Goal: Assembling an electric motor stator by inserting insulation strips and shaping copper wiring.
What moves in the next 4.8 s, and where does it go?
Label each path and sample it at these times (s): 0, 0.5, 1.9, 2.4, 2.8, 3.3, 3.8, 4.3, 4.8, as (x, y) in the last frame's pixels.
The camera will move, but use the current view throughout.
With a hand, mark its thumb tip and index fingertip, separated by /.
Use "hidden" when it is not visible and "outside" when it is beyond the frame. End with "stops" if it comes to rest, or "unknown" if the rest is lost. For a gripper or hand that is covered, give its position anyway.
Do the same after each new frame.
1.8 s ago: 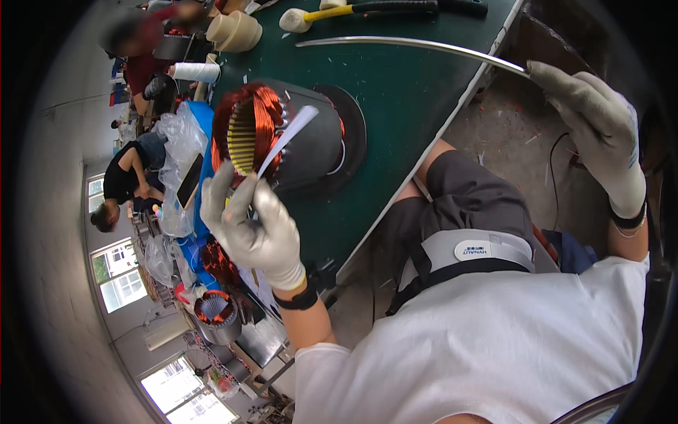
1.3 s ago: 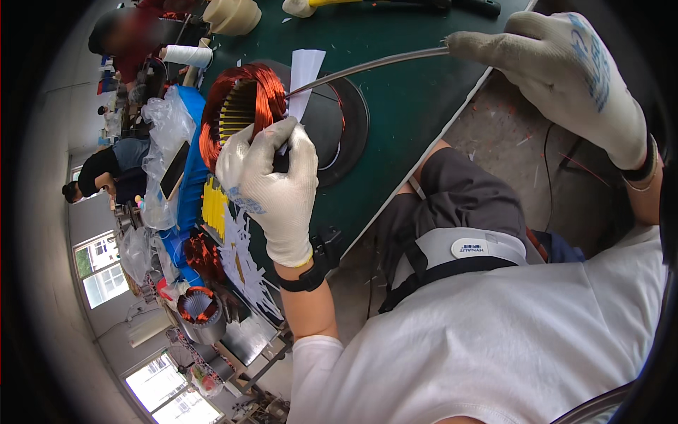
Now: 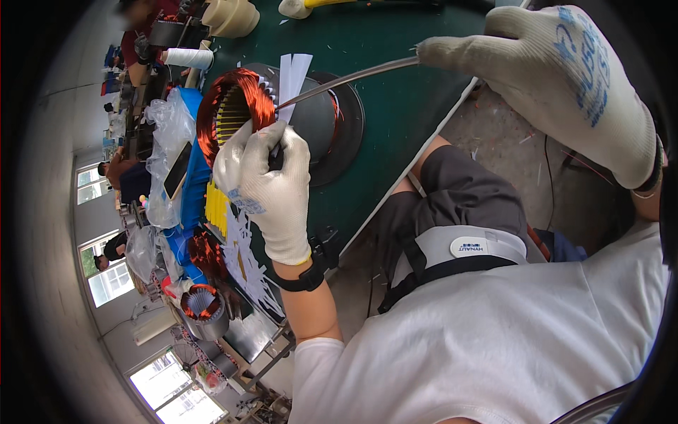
motor stator with copper windings: (265, 125) (266, 119) (261, 118) (263, 114) stops
long flat metal rod: (355, 76) (342, 72) (358, 13) (332, 21) (307, 47) (293, 89) (355, 55) (352, 22) (338, 44)
bunch of long white insulation strips: (290, 90) (294, 90) (278, 84) (283, 86) (291, 87) (300, 86) (266, 117) (254, 223) (256, 225)
left hand: (281, 133)/(277, 128) (288, 141)/(287, 133) (269, 120)/(261, 113) (275, 129)/(274, 125) (277, 134)/(274, 128) (288, 132)/(283, 125) (256, 145)/(247, 150) (252, 223)/(233, 223) (172, 185)/(183, 183)
right hand: (506, 71)/(460, 53) (538, 99)/(500, 75) (540, 70)/(510, 42) (502, 41)/(451, 12) (504, 51)/(452, 23) (432, 72)/(398, 64) (473, 25)/(449, 14) (425, 16)/(396, 10) (468, 69)/(439, 46)

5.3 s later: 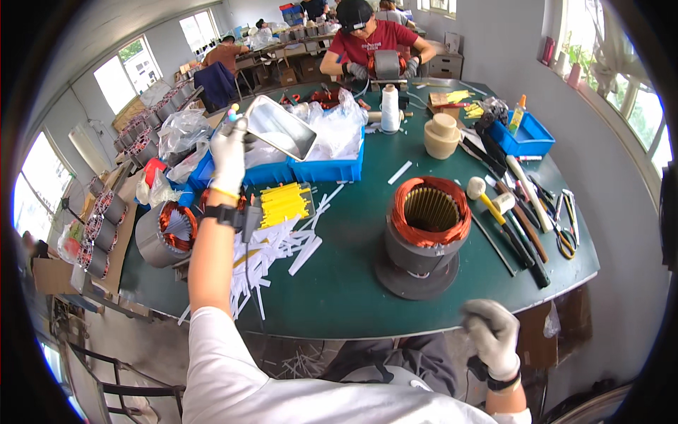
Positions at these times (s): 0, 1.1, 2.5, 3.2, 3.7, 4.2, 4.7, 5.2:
smartphone in a beige case: (280, 128) (318, 178) (324, 163) stops
left hand: (244, 121)/(245, 117) (296, 149)/(296, 149) (304, 143)/(294, 137) (445, 265)/(427, 247) (441, 268)/(431, 250) (441, 266)/(431, 251) (444, 266)/(436, 250) (443, 268)/(437, 252)
right hand: (469, 322)/(464, 307) (424, 304)/(423, 287) (442, 302)/(441, 290) (490, 290)/(490, 277) (482, 284)/(488, 263) (497, 279)/(510, 264) (504, 278)/(512, 264) (531, 248)/(534, 227)

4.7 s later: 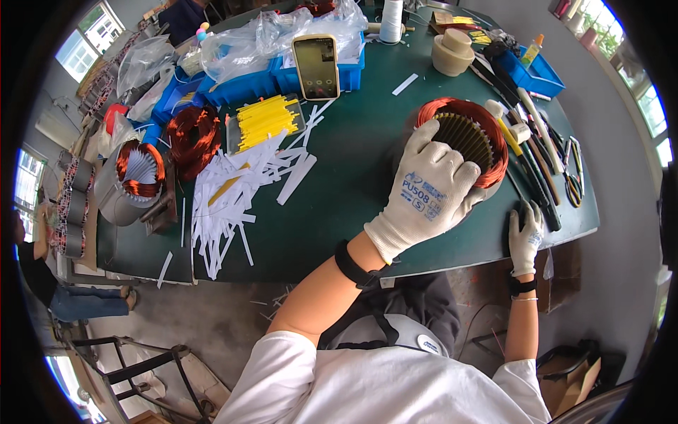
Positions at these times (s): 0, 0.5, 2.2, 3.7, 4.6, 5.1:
left hand: (479, 195)/(471, 174) (477, 196)/(475, 176) (475, 201)/(483, 173) (474, 203)/(483, 179) (467, 199)/(471, 175) (464, 198)/(466, 174)
right hand: (517, 214)/(525, 201) (549, 188)/(554, 166) (559, 170)/(562, 166) (507, 123)/(507, 116) (528, 136)/(531, 128) (515, 126)/(508, 120)

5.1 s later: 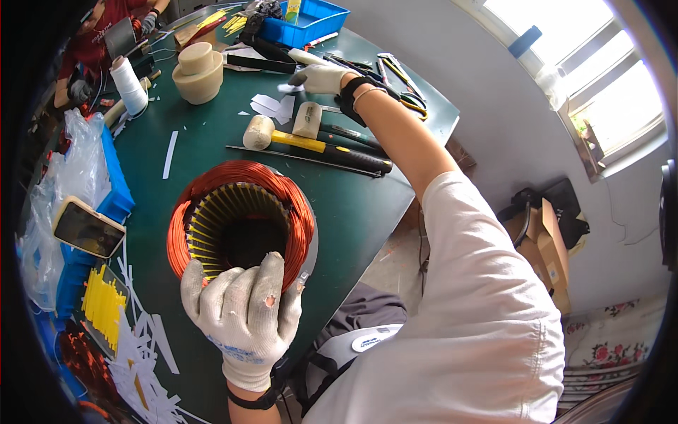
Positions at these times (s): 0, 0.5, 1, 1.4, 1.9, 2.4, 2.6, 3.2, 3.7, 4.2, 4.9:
long flat metal rod: (305, 159) (305, 159) (305, 159) (305, 159) (305, 159) (319, 167) (296, 142) (323, 134) (323, 134) (324, 113) (327, 127)
mallet with yellow and black handle: (304, 143) (304, 143) (302, 142) (327, 103) (325, 109) (322, 111) (324, 109) (326, 105) (318, 93) stops
left hand: (289, 282)/(270, 257) (290, 283)/(274, 258) (298, 276)/(280, 255) (301, 278)/(283, 254) (60, 232)/(43, 221) (54, 301)/(38, 291) (89, 351)/(77, 329) (233, 351)/(214, 342) (234, 349)/(219, 340) (240, 347)/(225, 339) (158, 402)/(144, 389)
right hand: (310, 90)/(300, 89) (333, 148)/(325, 116) (349, 156)/(334, 120) (356, 132)/(349, 105) (358, 129)/(355, 96) (356, 147)/(340, 132) (354, 145)/(345, 132) (346, 122)/(350, 121) (337, 109)/(335, 109) (352, 138)/(348, 127) (293, 129)/(271, 122)

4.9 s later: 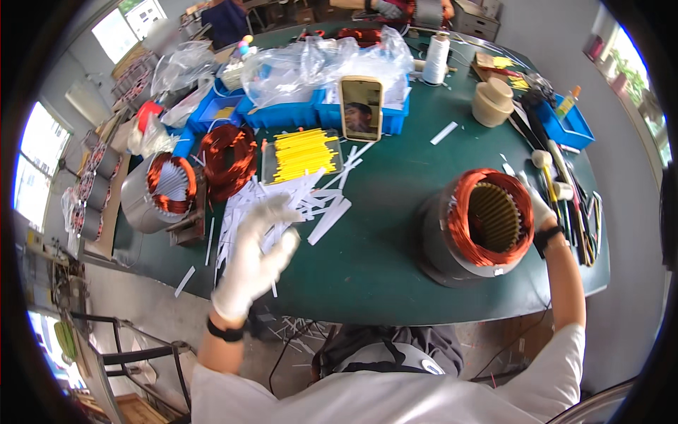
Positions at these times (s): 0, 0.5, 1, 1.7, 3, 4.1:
left hand: (295, 236)/(295, 219) (277, 70)/(281, 68) (287, 84)/(285, 80) (276, 82)/(273, 83) (274, 66)/(270, 61) (437, 297)/(440, 286)
right hand: (515, 196)/(507, 178) (519, 286)/(524, 257) (509, 299)/(518, 283) (508, 298)/(517, 281) (511, 297)/(518, 280) (494, 322)/(523, 278)

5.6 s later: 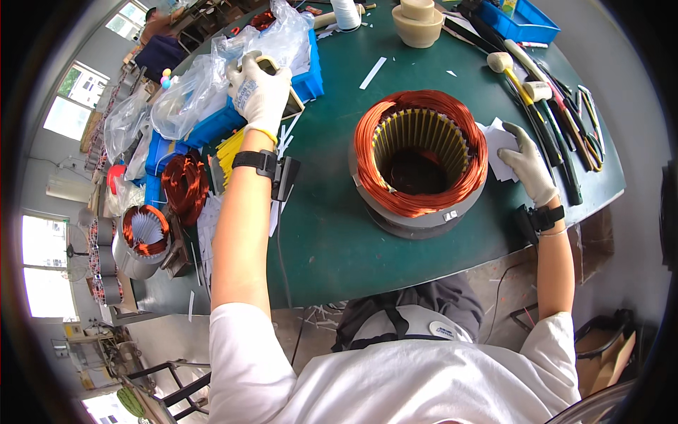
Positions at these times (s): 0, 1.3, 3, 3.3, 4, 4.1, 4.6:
smartphone in a beige case: (282, 93) (268, 89) stops
single white insulation paper piece: hidden hidden (526, 130) (532, 137) (458, 88) (479, 90) (458, 90)
left hand: (283, 70)/(256, 54) (313, 169)/(306, 154) (314, 171)/(313, 158) (312, 152)/(314, 131) (386, 115)/(405, 89) stops
right hand: (502, 153)/(502, 127) (516, 159)/(521, 126) (539, 143)/(533, 135) (544, 141)/(538, 134) (471, 87)/(461, 83) (482, 81)/(469, 76) (467, 92)/(456, 86)

